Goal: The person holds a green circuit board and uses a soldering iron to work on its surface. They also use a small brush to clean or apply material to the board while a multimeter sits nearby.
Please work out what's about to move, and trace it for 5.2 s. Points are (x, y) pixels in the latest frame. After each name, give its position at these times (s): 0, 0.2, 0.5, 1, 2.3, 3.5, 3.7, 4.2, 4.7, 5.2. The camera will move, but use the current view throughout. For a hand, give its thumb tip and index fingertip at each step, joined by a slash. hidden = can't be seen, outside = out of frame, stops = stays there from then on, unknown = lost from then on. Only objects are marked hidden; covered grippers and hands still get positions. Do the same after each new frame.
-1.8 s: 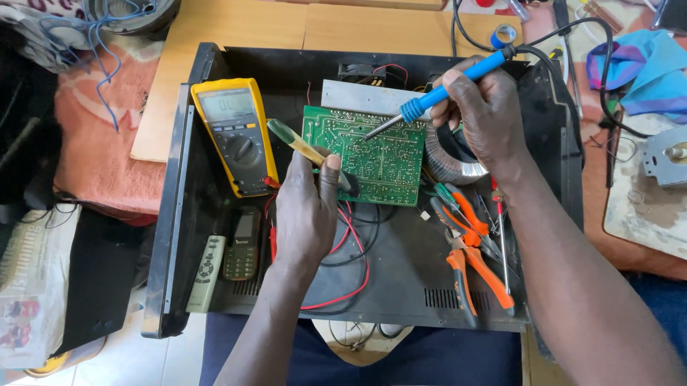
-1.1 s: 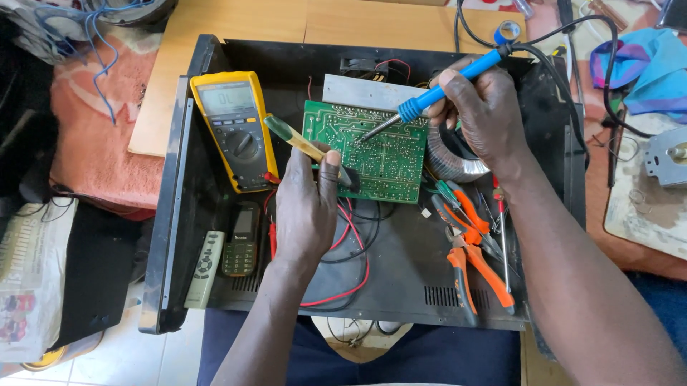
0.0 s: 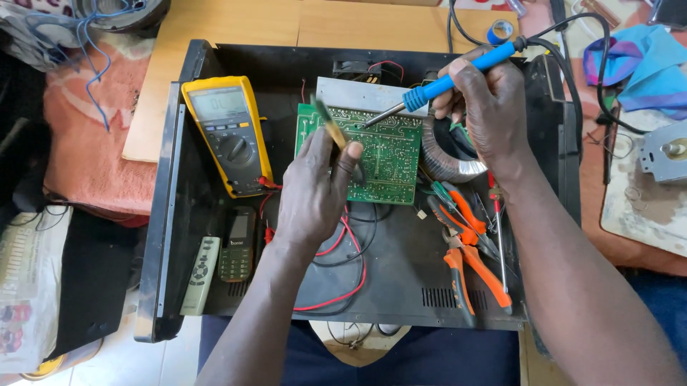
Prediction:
blue soldering iron: (441, 86) (439, 88) (431, 93) (425, 97) (445, 82) (422, 98) (424, 97) (422, 99) (422, 99) (437, 85)
small wooden brush with green tip: (338, 137) (316, 138) (302, 140) (300, 141) (342, 122) (297, 134) (296, 134) (295, 135) (296, 134) (338, 140)
left hand: (357, 147)/(347, 157) (333, 148)/(328, 164) (319, 150)/(321, 156) (315, 148)/(318, 152) (361, 144)/(338, 161) (316, 143)/(309, 149) (315, 143)/(310, 147) (314, 143)/(309, 146) (318, 141)/(308, 149) (355, 148)/(344, 144)
right hand: (454, 64)/(436, 84) (452, 67)/(435, 85) (442, 72)/(428, 86) (434, 78)/(422, 93) (461, 61)/(442, 80) (433, 78)/(420, 95) (433, 78)/(421, 92) (433, 80)/(420, 94) (432, 80)/(420, 96) (451, 65)/(433, 83)

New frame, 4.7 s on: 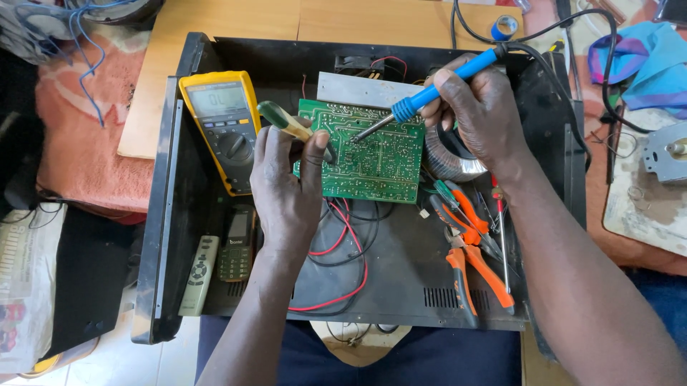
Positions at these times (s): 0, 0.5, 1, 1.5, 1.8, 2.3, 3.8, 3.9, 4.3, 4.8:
blue soldering iron: (427, 95) (444, 81) (447, 84) (435, 93) stops
small wooden brush with green tip: (298, 131) (341, 138) (321, 130) (311, 135) (311, 136) (315, 134) (316, 140) (316, 140) (315, 141) (308, 134)
left hand: (322, 138)/(310, 146) (359, 146)/(348, 141) (339, 139)/(329, 155) (329, 143)/(320, 158) (329, 143)/(322, 155) (335, 144)/(329, 149) (336, 145)/(328, 148) (336, 145)/(327, 148) (335, 147)/(328, 145) (329, 140)/(324, 142)
right hand: (439, 76)/(426, 92) (459, 60)/(439, 79) (460, 63)/(442, 80) (445, 71)/(431, 88) stops

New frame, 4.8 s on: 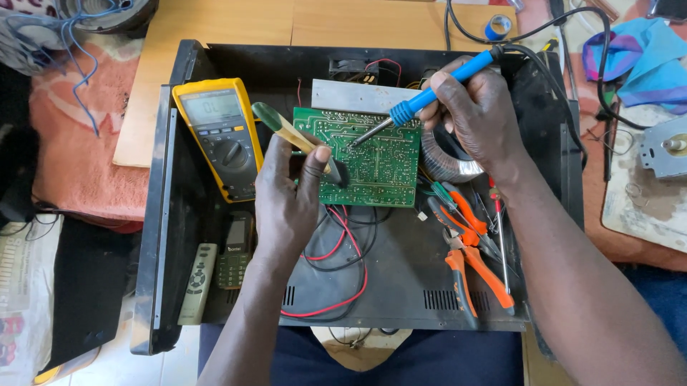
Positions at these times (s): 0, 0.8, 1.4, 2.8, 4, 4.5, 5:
blue soldering iron: (426, 98) (441, 84) (431, 95) (427, 99) (450, 81) (434, 93) (425, 101)
small wooden brush with green tip: (302, 143) (344, 176) (312, 183) (311, 183) (340, 171) (312, 182) (310, 183)
left hand: (323, 148)/(318, 150) (366, 175)/(364, 180) (333, 180)/(327, 180) (331, 181)/(327, 180) (361, 171)/(351, 175) (329, 180)/(327, 183) (330, 181)/(328, 183)
right hand: (436, 79)/(424, 92) (453, 64)/(435, 83) (442, 76)/(430, 88) (437, 80)/(426, 89) (470, 59)/(451, 79) (447, 74)/(433, 87) (435, 83)/(424, 94)

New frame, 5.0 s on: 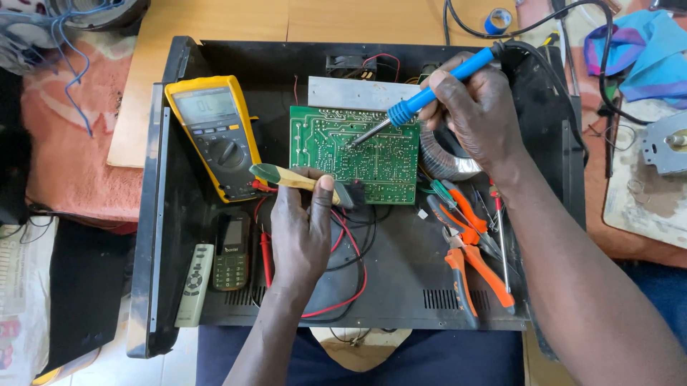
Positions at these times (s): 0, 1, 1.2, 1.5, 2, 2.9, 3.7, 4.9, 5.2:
blue soldering iron: (424, 98) (422, 98) (435, 87) (439, 86) (426, 95) (424, 97) (449, 76) (428, 94) (426, 94)
small wooden brush with green tip: (307, 183) (289, 168) (324, 154) (312, 169) (302, 177) (299, 178) (352, 166) (317, 188) (315, 187)
left hand: (327, 181)/(325, 183) (309, 161)/(300, 153) (346, 152)/(333, 150) (335, 171)/(326, 171) (319, 173)/(316, 175) (316, 174)/(315, 177) (375, 168)/(365, 174) (337, 188)/(332, 191) (337, 188)/(332, 190)
right hand: (434, 79)/(423, 91) (431, 80)/(420, 90) (448, 67)/(434, 81) (454, 65)/(438, 78) (437, 74)/(427, 87) (436, 81)/(425, 87) (467, 56)/(451, 76) (436, 73)/(425, 88) (436, 76)/(424, 87)

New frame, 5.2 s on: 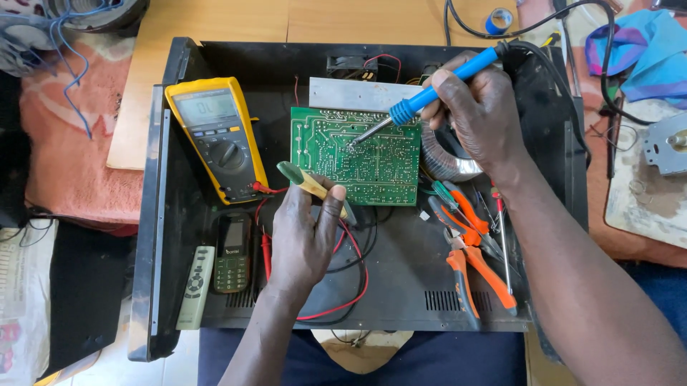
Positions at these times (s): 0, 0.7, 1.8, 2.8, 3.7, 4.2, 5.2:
small wooden brush with green tip: (317, 190) (290, 150) (299, 168) (299, 171) (293, 148) (298, 147) (291, 153)
left hand: (339, 190)/(333, 192) (312, 147)/(303, 140) (306, 165)/(319, 170) (308, 168)/(319, 172) (313, 149)/(302, 131) (308, 146)/(315, 141) (297, 150)/(311, 154)
right hand: (438, 77)/(425, 88) (436, 75)/(423, 87) (445, 72)/(432, 85) (438, 78)/(428, 87) (436, 77)/(426, 89) (450, 72)/(437, 84) (441, 71)/(429, 84)

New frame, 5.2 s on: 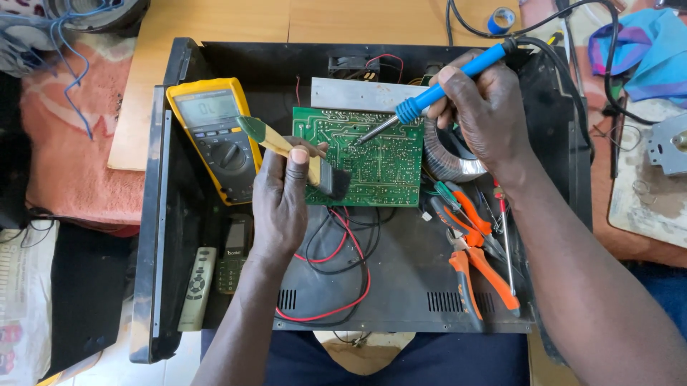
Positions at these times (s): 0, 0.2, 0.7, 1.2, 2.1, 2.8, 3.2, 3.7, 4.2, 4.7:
blue soldering iron: (434, 94) (433, 95) (430, 96) (431, 94) (438, 93) (431, 96) (430, 96) (430, 96) (453, 80) (467, 78)
small wooden brush with green tip: (294, 154) (295, 155) (295, 155) (291, 139) (308, 154) (309, 155) (307, 155) (304, 153) (310, 153) (303, 159)
left hand: (300, 152)/(314, 156) (300, 152)/(314, 155) (301, 154)/(314, 155) (308, 138)/(307, 130) (314, 155)/(329, 162) (318, 156)/(328, 158) (319, 158)/(326, 157) (311, 151)/(325, 156) (326, 154)/(326, 150) (307, 155)/(327, 177)
right hand: (445, 72)/(433, 85) (444, 76)/(431, 84) (440, 75)/(429, 86) (437, 73)/(428, 89) (448, 72)/(436, 85) (442, 76)/(430, 87) (440, 77)/(429, 87) (440, 77)/(429, 86) (472, 57)/(449, 81) (496, 53)/(464, 71)

